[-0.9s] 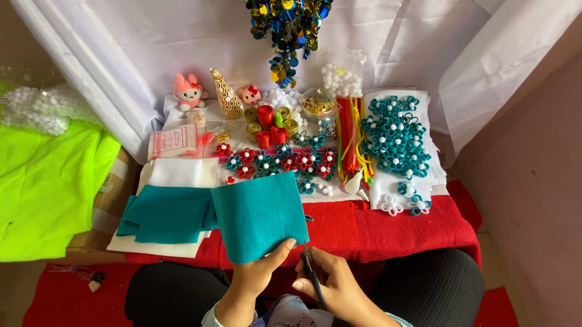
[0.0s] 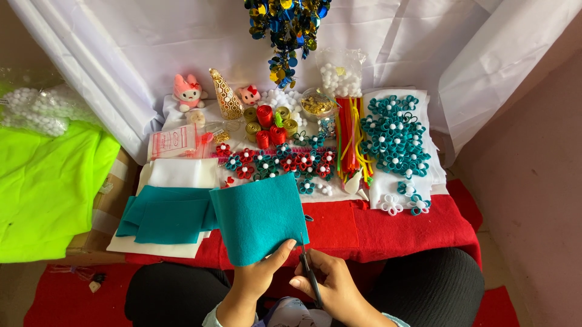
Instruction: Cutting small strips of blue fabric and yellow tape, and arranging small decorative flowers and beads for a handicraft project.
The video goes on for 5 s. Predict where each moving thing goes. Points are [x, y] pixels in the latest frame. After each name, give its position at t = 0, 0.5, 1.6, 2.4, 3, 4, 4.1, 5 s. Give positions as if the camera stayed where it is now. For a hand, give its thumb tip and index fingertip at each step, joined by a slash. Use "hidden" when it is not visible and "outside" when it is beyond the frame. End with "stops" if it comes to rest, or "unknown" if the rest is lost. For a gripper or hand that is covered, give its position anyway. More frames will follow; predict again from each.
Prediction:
black-handled scissors: [309, 271] [309, 269] [307, 266] [308, 263] [308, 262] [309, 259] stops
left hand: [291, 245]/[278, 231] [291, 245]/[280, 233] [290, 245]/[277, 228] [292, 249]/[288, 243] [293, 249]/[289, 242] [294, 252]/[288, 242] [295, 252]/[288, 241] [296, 257]/[289, 244]
right hand: [290, 283]/[299, 278] [290, 282]/[304, 283] [290, 279]/[305, 282] [291, 276]/[305, 281] [292, 272]/[305, 282] [296, 269]/[304, 278] stops

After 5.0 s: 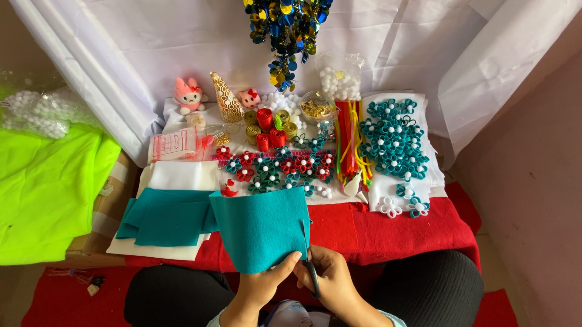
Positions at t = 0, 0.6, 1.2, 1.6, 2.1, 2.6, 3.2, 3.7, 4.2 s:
teal felt sheet: [261, 228] [260, 229] [262, 230] [263, 231] [263, 231] [265, 227] [274, 238] [276, 242] [276, 253]
left hand: [295, 258]/[288, 245] [296, 256]/[289, 249] [297, 260]/[291, 247] [298, 262]/[293, 245] [299, 261]/[295, 254] [277, 325]/outside [287, 216]/[287, 208] [291, 220]/[289, 209] [294, 228]/[292, 219]
right hand: [293, 269]/[298, 272] [296, 270]/[299, 273] [296, 270]/[297, 267] [297, 270]/[297, 263] [297, 269]/[300, 266] [305, 271]/[301, 263] [301, 273]/[310, 272] [308, 282]/[301, 268] [303, 275]/[306, 273]

